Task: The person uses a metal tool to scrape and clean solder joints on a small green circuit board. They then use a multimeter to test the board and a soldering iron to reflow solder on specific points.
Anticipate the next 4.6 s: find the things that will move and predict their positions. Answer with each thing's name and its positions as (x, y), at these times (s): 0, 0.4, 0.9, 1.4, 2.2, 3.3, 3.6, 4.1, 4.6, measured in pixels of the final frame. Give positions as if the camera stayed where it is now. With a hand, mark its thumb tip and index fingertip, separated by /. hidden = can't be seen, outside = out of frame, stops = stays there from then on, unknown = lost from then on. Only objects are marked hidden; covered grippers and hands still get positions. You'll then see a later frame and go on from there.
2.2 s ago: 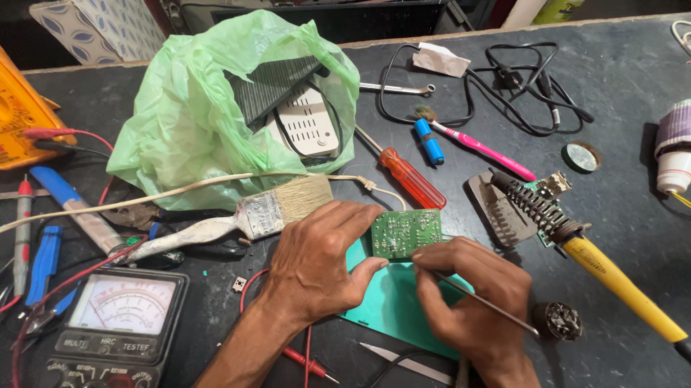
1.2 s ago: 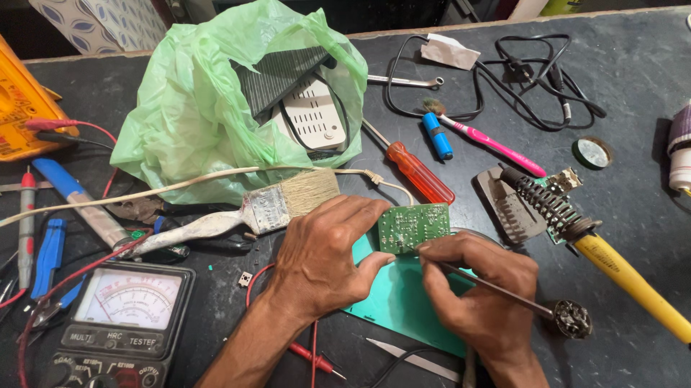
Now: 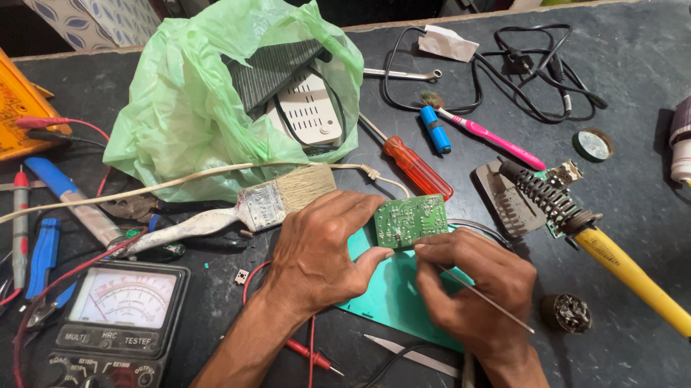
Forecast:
flat metal scraping tool: (475, 291) (475, 290) (478, 289) (478, 289) (470, 296) (467, 298) (467, 298) (476, 281) (476, 276)
right hand: (422, 259)/(425, 251) (423, 256)/(427, 249) (424, 258)/(426, 249) (425, 260)/(425, 255) (418, 260)/(420, 255) (414, 261)/(420, 257) (415, 263)/(420, 257) (426, 250)/(427, 242) (425, 251)/(423, 237)

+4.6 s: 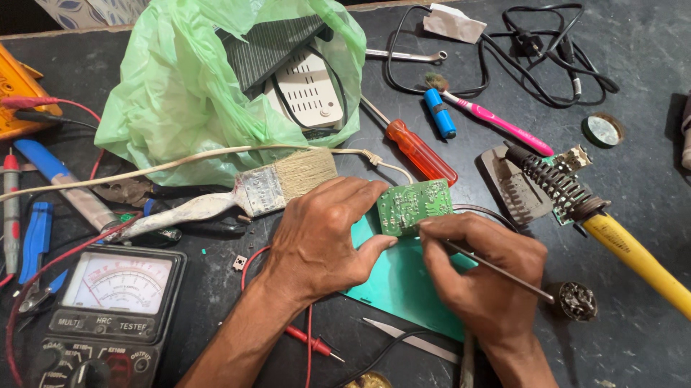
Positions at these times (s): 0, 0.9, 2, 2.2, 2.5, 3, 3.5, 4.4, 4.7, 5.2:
flat metal scraping tool: (484, 264) (486, 263) (489, 259) (489, 257) (490, 257) (488, 253) (486, 251) (486, 247) stops

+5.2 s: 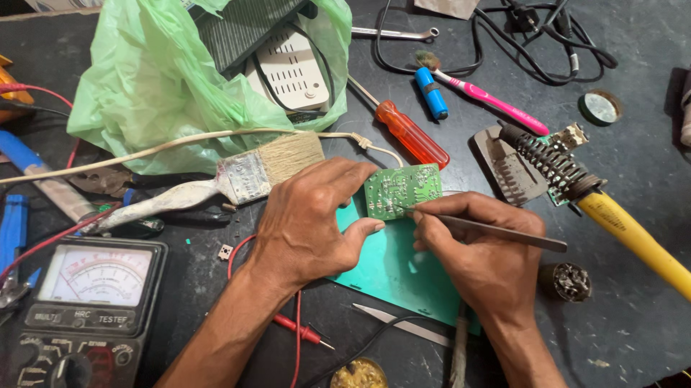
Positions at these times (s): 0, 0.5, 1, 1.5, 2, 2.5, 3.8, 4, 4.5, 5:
flat metal scraping tool: (482, 227) (479, 228) (478, 227) (495, 228) (498, 228) (486, 229) (477, 237) (482, 233) (479, 235) (478, 238)

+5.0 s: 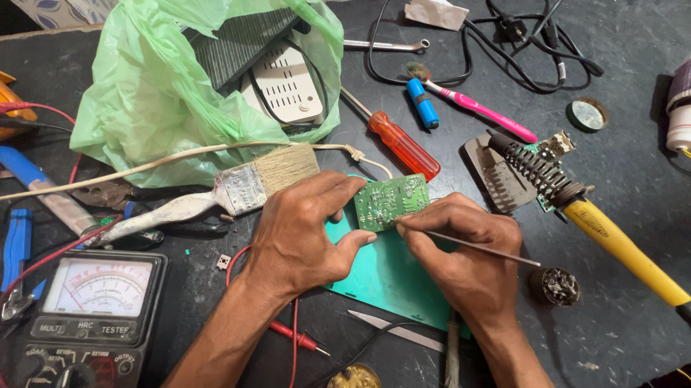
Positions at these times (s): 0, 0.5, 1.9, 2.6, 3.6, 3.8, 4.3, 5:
flat metal scraping tool: (465, 244) (472, 248) (471, 227) stops

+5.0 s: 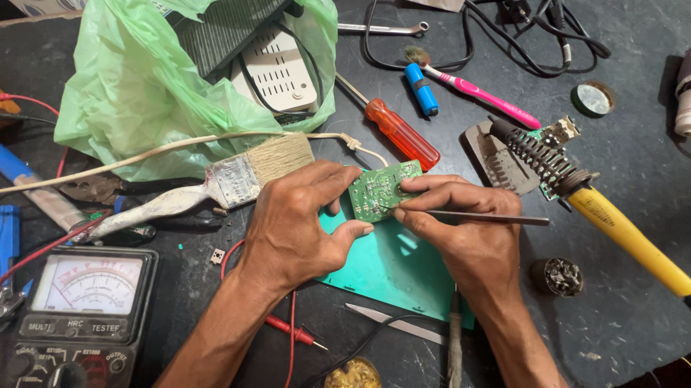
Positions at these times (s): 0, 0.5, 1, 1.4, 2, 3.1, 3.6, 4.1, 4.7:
small green circuit board: (387, 191) (388, 191) (388, 189) (386, 190) (373, 209) (372, 214) stops
flat metal scraping tool: (468, 216) (471, 214) (472, 217) (473, 221) (454, 274) (430, 276) (427, 279) (430, 284) (429, 285)
left hand: (365, 232)/(360, 174) (365, 232)/(360, 173) (366, 229)/(358, 171) (364, 226)/(359, 174) (349, 236)/(366, 175) (352, 236)/(371, 178) stops
right hand: (402, 218)/(404, 204) (405, 215)/(406, 203) (403, 215)/(405, 200) (404, 221)/(405, 207) (391, 234)/(393, 235) (384, 233)/(386, 233) (381, 238)/(383, 238) (381, 239)/(384, 242) (378, 238)/(379, 238)

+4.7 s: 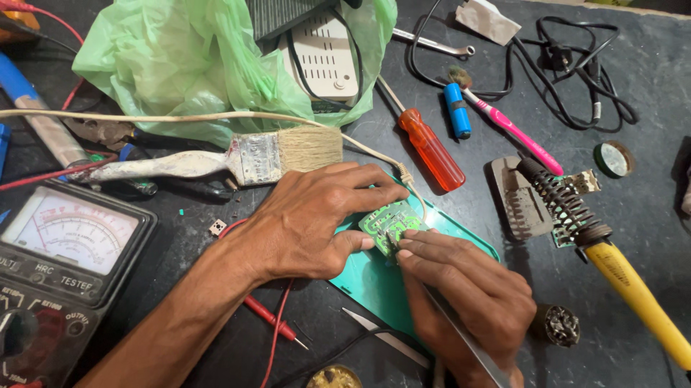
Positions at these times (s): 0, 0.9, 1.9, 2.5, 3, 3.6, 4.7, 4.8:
flat metal scraping tool: (449, 316) (451, 313) (470, 319) (457, 317) (466, 314) (462, 320) stops

